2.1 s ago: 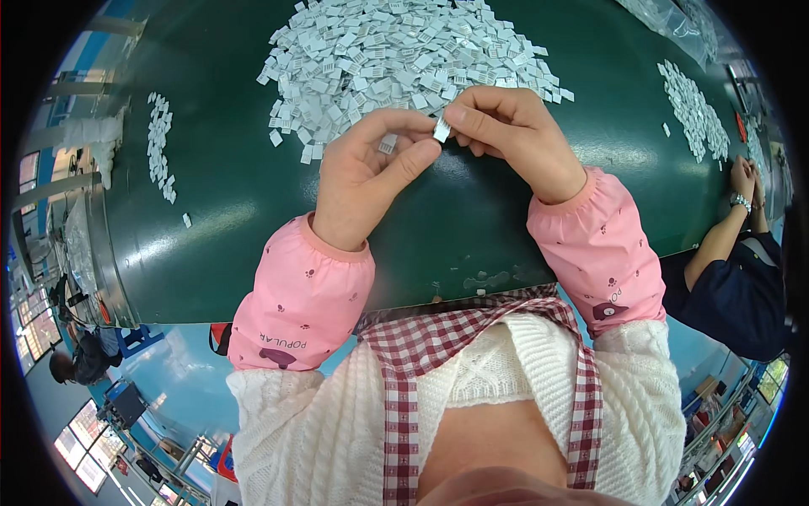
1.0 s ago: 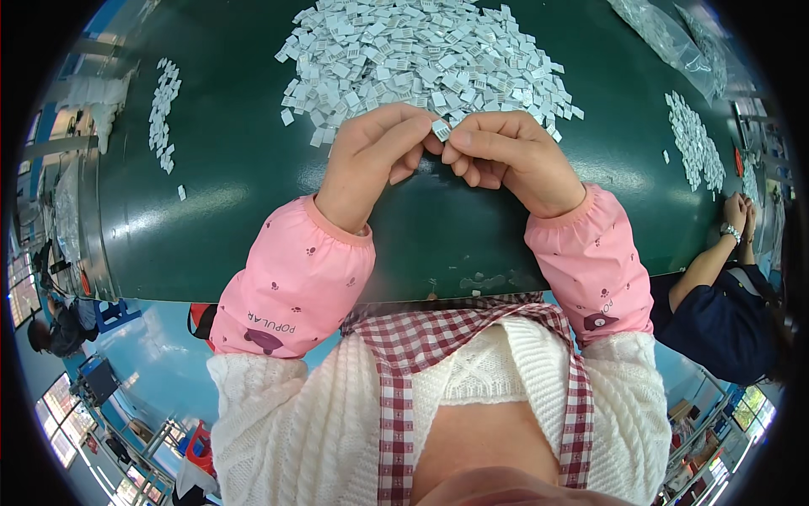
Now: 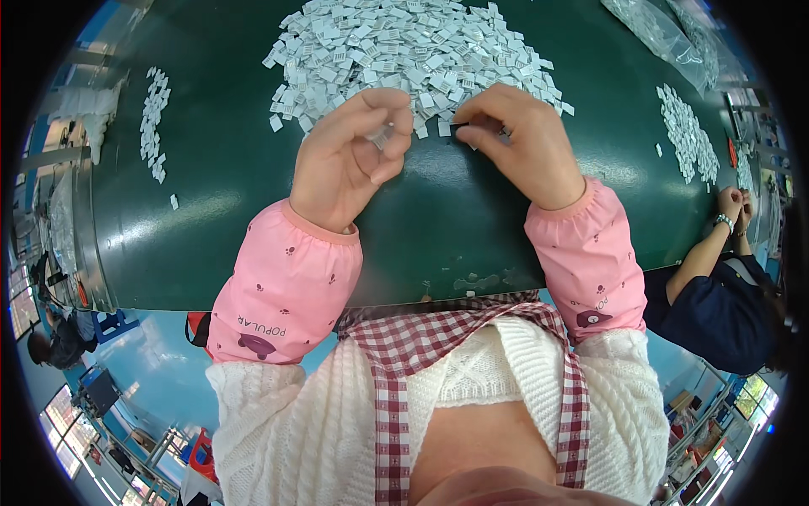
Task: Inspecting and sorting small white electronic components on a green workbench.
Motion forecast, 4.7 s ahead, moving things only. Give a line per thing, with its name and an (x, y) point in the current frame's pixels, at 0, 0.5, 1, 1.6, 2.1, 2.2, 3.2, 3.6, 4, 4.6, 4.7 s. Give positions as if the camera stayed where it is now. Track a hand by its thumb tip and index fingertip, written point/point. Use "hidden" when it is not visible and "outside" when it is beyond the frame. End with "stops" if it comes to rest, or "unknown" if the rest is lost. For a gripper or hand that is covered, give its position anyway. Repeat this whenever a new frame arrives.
small white component: hidden (451, 159) (448, 152) (444, 144) (447, 135) (444, 140) (431, 139) hidden hidden hidden hidden
handful of small white components: (382, 135) hidden hidden hidden (388, 152) (381, 151) (388, 162) stops
left hand: (382, 110)/(410, 103) (398, 117)/(417, 110) (401, 120)/(418, 109) (426, 145)/(433, 155) (436, 140)/(440, 139) (435, 141)/(436, 133) (408, 135)/(416, 141) (408, 118)/(429, 135) (405, 130)/(433, 136) (430, 143)/(443, 151) (431, 146)/(444, 150)
right hand: (470, 128)/(468, 122) (464, 116)/(462, 107) (463, 154)/(457, 145) (460, 141)/(442, 124) (462, 133)/(445, 119) (460, 133)/(440, 121) (446, 149)/(425, 127) (483, 121)/(475, 96) (493, 104)/(492, 86) (462, 134)/(455, 126) (460, 137)/(453, 127)

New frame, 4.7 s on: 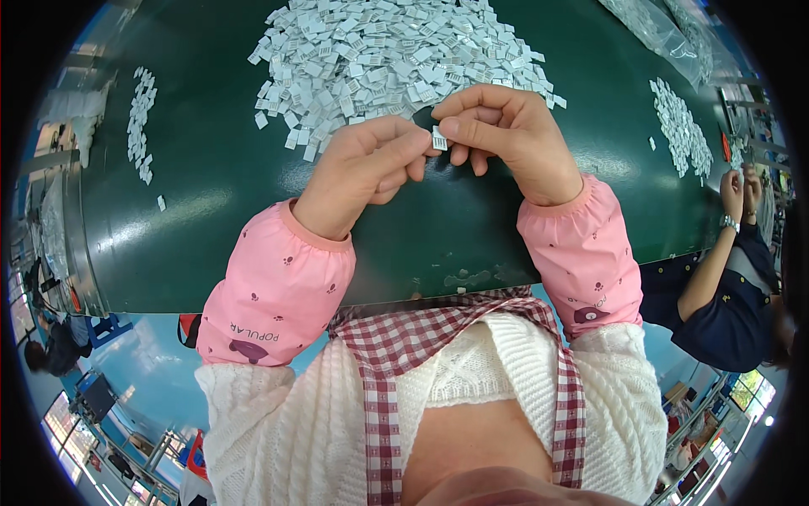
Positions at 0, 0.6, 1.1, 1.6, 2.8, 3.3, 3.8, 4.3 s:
small white component: (440, 139) (440, 140) (421, 124) hidden hidden hidden hidden hidden
small white component: hidden hidden hidden hidden hidden hidden (450, 110) (410, 125)
left hand: (419, 140)/(433, 145) (434, 156)/(433, 131) (414, 143)/(420, 123) (390, 120)/(406, 106) (394, 119)/(412, 133) (394, 125)/(419, 140) (409, 125)/(419, 122) (393, 125)/(404, 120)
right hand: (449, 130)/(441, 120) (448, 125)/(441, 109) (514, 79)/(509, 64) (480, 126)/(471, 108) (503, 86)/(500, 73) (485, 92)/(485, 78) (468, 110)/(470, 100) (436, 133)/(435, 124)

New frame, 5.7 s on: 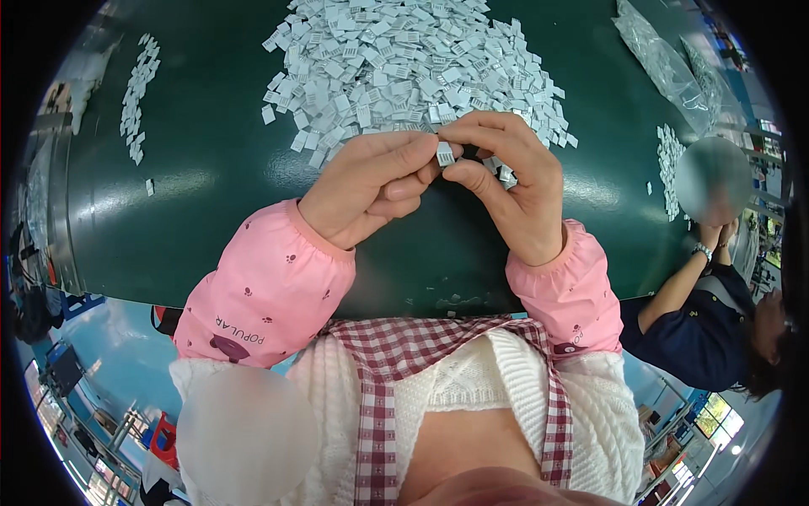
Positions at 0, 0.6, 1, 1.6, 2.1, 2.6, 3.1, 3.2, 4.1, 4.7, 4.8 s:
small white component: (445, 153) (443, 150) (412, 166) hidden hidden hidden hidden hidden hidden hidden hidden
small white component: hidden hidden hidden hidden (452, 146) (442, 149) (430, 148) (425, 153) (424, 152) hidden hidden
handful of small white components: hidden hidden (397, 180) (398, 174) (393, 153) hidden hidden hidden (392, 180) (396, 184) (391, 187)
left hand: (425, 139)/(448, 153) (426, 137)/(449, 150) (421, 140)/(443, 149) (414, 138)/(429, 155) (440, 148)/(449, 127) (429, 138)/(447, 136) (414, 132)/(433, 132) (412, 130)/(432, 131) (414, 126)/(437, 141) (415, 132)/(434, 146) (405, 135)/(425, 151)
right hand: (447, 171)/(446, 139) (486, 136)/(480, 113) (541, 112)/(541, 94) (517, 113)/(517, 101) (467, 159)/(466, 147) (514, 142)/(512, 124) (531, 117)/(529, 102) (523, 115)/(521, 100) (505, 129)/(503, 115) (461, 155)/(466, 152) (452, 162)/(456, 159)

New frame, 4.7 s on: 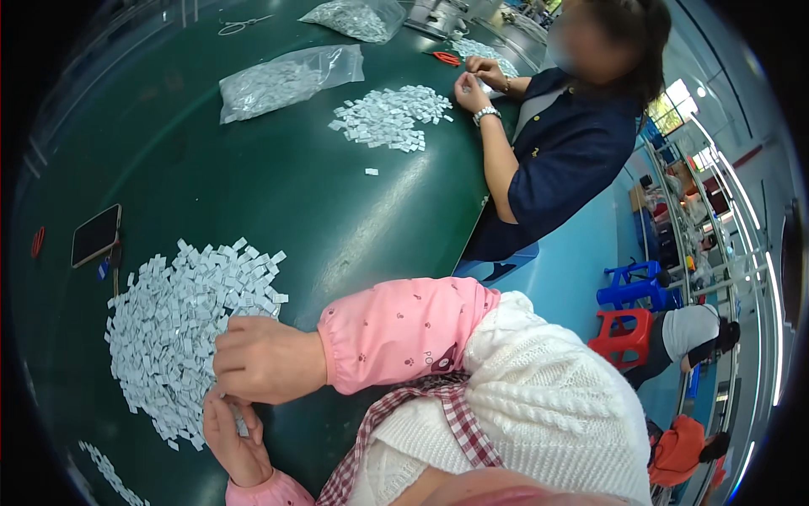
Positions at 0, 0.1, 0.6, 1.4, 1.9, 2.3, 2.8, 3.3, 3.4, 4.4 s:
small white component: hidden hidden hidden (225, 405) (228, 404) (231, 391) stops
right hand: (235, 384)/(231, 383) (238, 390)/(235, 390) (239, 400)/(240, 396) (239, 314)/(237, 308) (246, 306)/(239, 308) (236, 327)/(223, 319) (234, 349)/(223, 344) (233, 347)/(224, 342) (235, 346)/(225, 341) (241, 392)/(227, 381)

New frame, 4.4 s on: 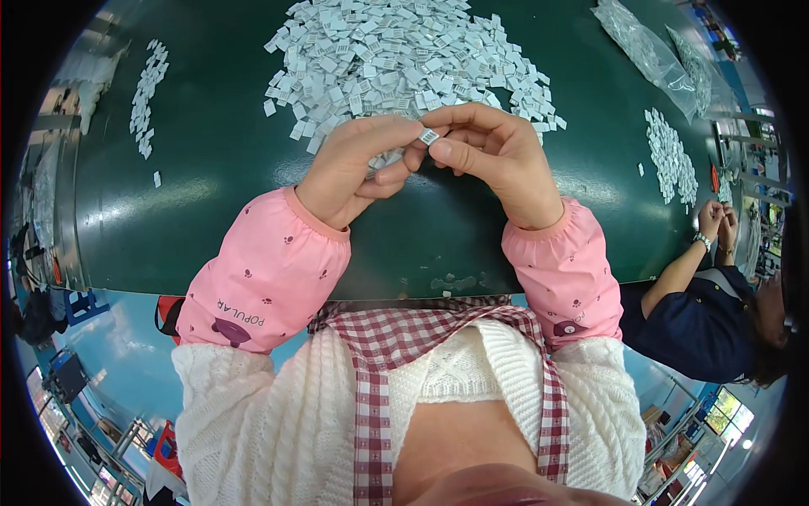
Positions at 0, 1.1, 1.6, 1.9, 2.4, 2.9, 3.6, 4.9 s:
small white component: hidden hidden hidden hidden hidden hidden (450, 122) (441, 139)
handful of small white components: (386, 158) (382, 164) (396, 166) (405, 168) (403, 165) (391, 165) hidden (393, 168)
left hand: (409, 130)/(421, 139) (402, 128)/(420, 143) (432, 140)/(439, 154) (428, 139)/(434, 154) (426, 132)/(440, 149) (409, 129)/(428, 151) (426, 131)/(438, 137) (422, 135)/(433, 147)
right hand: (436, 153)/(431, 130) (532, 123)/(527, 111) (460, 146)/(450, 139) (452, 167)/(446, 146) (442, 176)/(437, 153) (537, 116)/(535, 102) (468, 146)/(463, 131) (448, 160)/(441, 130)

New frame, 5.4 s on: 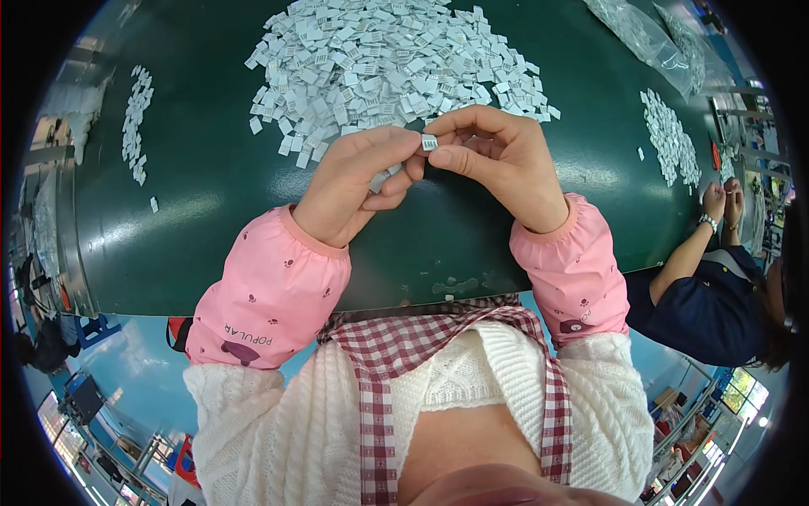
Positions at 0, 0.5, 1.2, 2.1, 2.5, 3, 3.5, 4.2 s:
small white component: (429, 142) (398, 163) hidden hidden hidden hidden hidden hidden
left hand: (408, 141)/(423, 148) (402, 125)/(424, 152) (394, 129)/(420, 148) (402, 135)/(416, 142) (408, 138)/(417, 147) (405, 138)/(414, 148) (402, 141)/(414, 150) (389, 125)/(414, 142)
right hand: (436, 163)/(429, 134) (484, 127)/(483, 98) (526, 117)/(520, 107) (450, 152)/(438, 151) (443, 162)/(441, 162) (447, 155)/(442, 129) (433, 161)/(425, 136) (514, 111)/(514, 94)

